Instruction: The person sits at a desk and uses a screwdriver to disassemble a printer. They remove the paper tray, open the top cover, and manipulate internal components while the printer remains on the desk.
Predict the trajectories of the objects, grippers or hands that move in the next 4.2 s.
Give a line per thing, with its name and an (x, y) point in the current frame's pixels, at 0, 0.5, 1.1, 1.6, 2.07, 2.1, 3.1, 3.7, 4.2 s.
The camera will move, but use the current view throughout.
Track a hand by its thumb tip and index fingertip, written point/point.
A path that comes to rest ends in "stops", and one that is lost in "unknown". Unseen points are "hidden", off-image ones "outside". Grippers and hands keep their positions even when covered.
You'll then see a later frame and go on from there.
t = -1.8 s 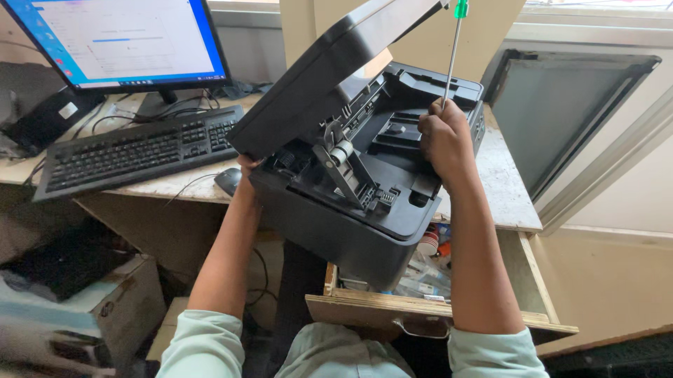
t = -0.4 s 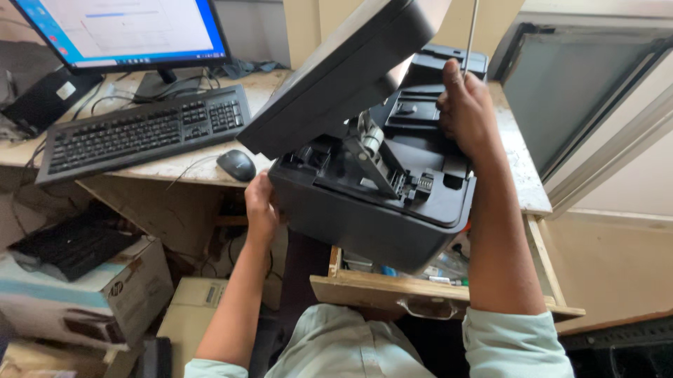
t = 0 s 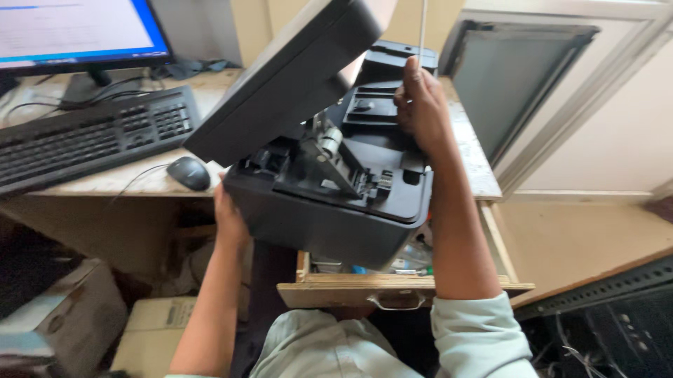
green-handled screwdriver: (424, 23) (443, 23) (451, 33) (431, 25) (429, 47) (428, 47) (425, 42) (422, 48) hidden
left hand: (222, 181)/(240, 172) (220, 180)/(239, 174) (188, 181)/(203, 158) (230, 168)/(231, 151) (211, 162)/(231, 125) (212, 162)/(231, 125) (243, 174)/(244, 146) (231, 181)/(239, 180) (217, 191)/(232, 187)
right hand: (415, 59)/(409, 92) (430, 65)/(418, 94) (435, 74)/(423, 96) (423, 63)/(416, 90) (426, 66)/(421, 91) (426, 66)/(420, 91) (424, 64)/(420, 88) (420, 63)/(418, 87) (432, 72)/(422, 94)

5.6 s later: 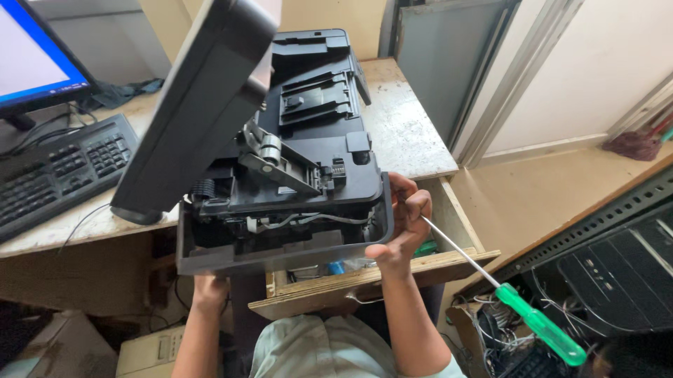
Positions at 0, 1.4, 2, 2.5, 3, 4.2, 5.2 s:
black printer: (284, 163) (255, 180) (260, 180) (266, 171) (265, 169) (256, 179) (251, 165)
green-handled screwdriver: (503, 291) (464, 303) (447, 290) (426, 262) (437, 268) (428, 262) (434, 271)
left hand: (225, 260)/(228, 252) (226, 227)/(208, 202) (218, 218)/(201, 192) (211, 222)/(200, 204) (212, 218)/(201, 197) (227, 235)/(211, 202) (200, 244)/(198, 212)
right hand: (374, 253)/(406, 213) (371, 249)/(399, 213) (372, 252)/(400, 210) (375, 251)/(392, 200) (379, 249)/(394, 200) (382, 238)/(391, 199) (372, 222)/(380, 186)

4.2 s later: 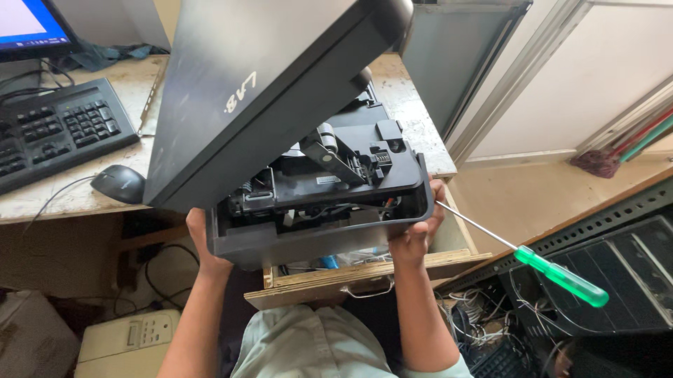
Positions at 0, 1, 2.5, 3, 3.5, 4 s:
black printer: (310, 158) (310, 141) (273, 97) stops
green-handled screwdriver: (519, 252) (520, 262) (377, 162) (388, 170) (388, 170) hidden
wooden drawer with metal handle: (368, 281) (368, 281) (359, 242) (352, 219) (352, 219) hidden
left hand: (245, 217)/(226, 181) (223, 224)/(214, 190) (294, 240)/(248, 202) (273, 205)/(224, 189) (244, 279)/(181, 237) (243, 302)/(200, 280)
right hand: (420, 229)/(419, 191) (410, 212)/(408, 177) (381, 153)/(386, 155) (393, 166)/(397, 166) outside/(603, 78) unknown

